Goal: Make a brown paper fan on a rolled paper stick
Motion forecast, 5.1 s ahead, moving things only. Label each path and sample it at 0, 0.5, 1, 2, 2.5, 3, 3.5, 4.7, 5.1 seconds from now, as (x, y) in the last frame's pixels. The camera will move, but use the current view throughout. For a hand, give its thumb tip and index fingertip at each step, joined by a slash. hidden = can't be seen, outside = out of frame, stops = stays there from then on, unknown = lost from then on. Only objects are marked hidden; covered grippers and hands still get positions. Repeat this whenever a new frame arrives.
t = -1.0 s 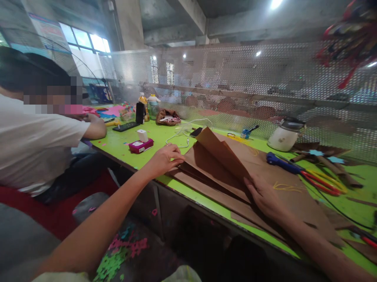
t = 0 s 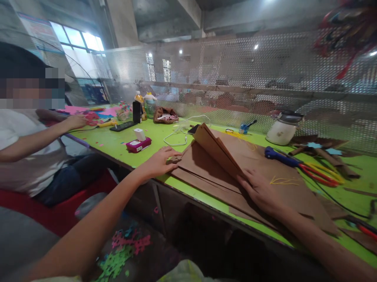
left hand: (177, 168)/(182, 158) (191, 142)/(190, 146) (180, 145)/(182, 136) (191, 138)/(191, 138) (187, 145)/(189, 134) (180, 158)/(182, 158) (193, 138)/(197, 137) (202, 127)/(203, 126) (188, 140)/(189, 140)
right hand: (238, 179)/(233, 174) (234, 186)/(229, 172) (240, 178)/(233, 175) (241, 176)/(235, 173) (239, 181)/(231, 176) (239, 180)/(233, 175) (239, 181)/(231, 177) (248, 174)/(234, 172) (240, 180)/(232, 175)

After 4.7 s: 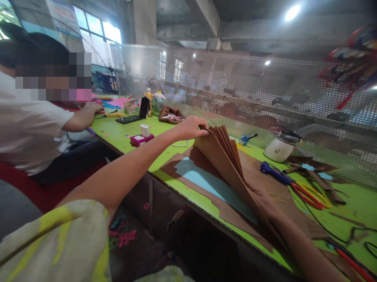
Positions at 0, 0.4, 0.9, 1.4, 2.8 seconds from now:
pleated brown paper fan on a rolled stick: hidden hidden (211, 168) hidden (203, 154)
left hand: (207, 133)/(207, 132) (192, 143)/(193, 143) (186, 143)/(189, 147) (227, 181)/(233, 173) (222, 167)/(224, 165)
right hand: (243, 184)/(230, 179) (235, 188)/(227, 183) (228, 198)/(224, 179) (253, 180)/(246, 177) (254, 221)/(247, 197)

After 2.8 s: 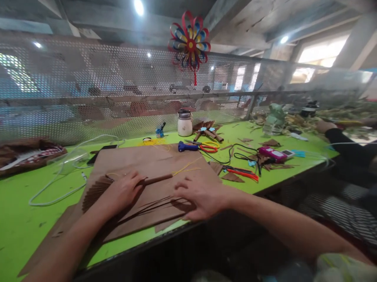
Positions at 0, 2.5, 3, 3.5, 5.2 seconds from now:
right hand: (183, 215)/(171, 197) (193, 169)/(193, 173) (199, 170)/(187, 173) (199, 176)/(190, 171) (201, 179)/(196, 180)

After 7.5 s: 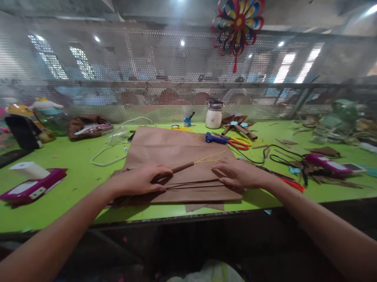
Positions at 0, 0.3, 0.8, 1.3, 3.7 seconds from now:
pleated brown paper fan on a rolled stick: (159, 174) (146, 172) (135, 171) hidden (74, 186)
thin yellow string: (209, 159) (202, 161) (196, 162) hidden hidden
left hand: (165, 187)/(173, 175) (160, 172)/(167, 167) (153, 173)/(157, 168) unknown
right hand: (221, 179)/(213, 172) (221, 172)/(219, 175) (220, 173)/(213, 175) (219, 174)/(212, 176) (189, 187)/(185, 184)

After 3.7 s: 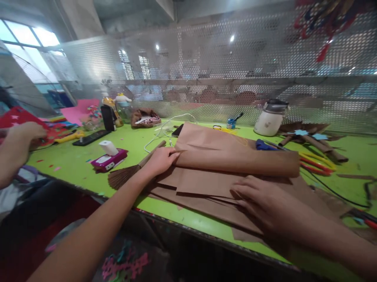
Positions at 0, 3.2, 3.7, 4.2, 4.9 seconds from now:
stack of large brown paper sheets: (224, 172) (218, 164) (226, 178) stops
brown paper strip: (209, 185) (248, 228) (261, 149) (237, 166) (236, 177)
left hand: (180, 154)/(175, 161) (179, 173)/(180, 169) (238, 173)/(240, 170) (233, 154)/(242, 158) (239, 163)/(246, 167)
right hand: (241, 201)/(234, 195) (305, 231)/(284, 217) (265, 150)/(269, 156) (250, 170)/(254, 176) (253, 168)/(251, 173)

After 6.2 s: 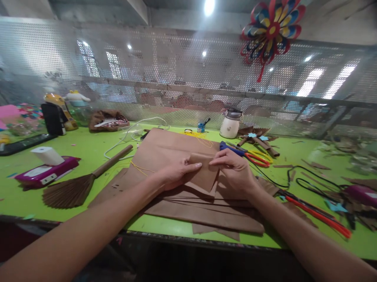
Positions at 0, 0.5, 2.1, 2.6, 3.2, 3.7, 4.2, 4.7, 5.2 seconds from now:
brown paper strip: (201, 172) (200, 173) (179, 194) (198, 156) (198, 161) (193, 166) (193, 167) (195, 170) (201, 162)
left hand: (203, 167)/(207, 161) (202, 169)/(205, 161) (191, 158)/(202, 160) (192, 162)/(203, 157) (188, 153)/(200, 153) (192, 152)/(198, 152) (193, 155)/(196, 150) (195, 156)/(199, 152) (203, 171)/(206, 172)
right hand: (218, 164)/(210, 165) (216, 167)/(212, 170) (203, 191)/(193, 187) (211, 165)/(211, 173) (212, 164)/(212, 173) (206, 171)/(209, 181) (204, 171)/(210, 181) (202, 173)/(207, 182) (206, 168)/(205, 170)

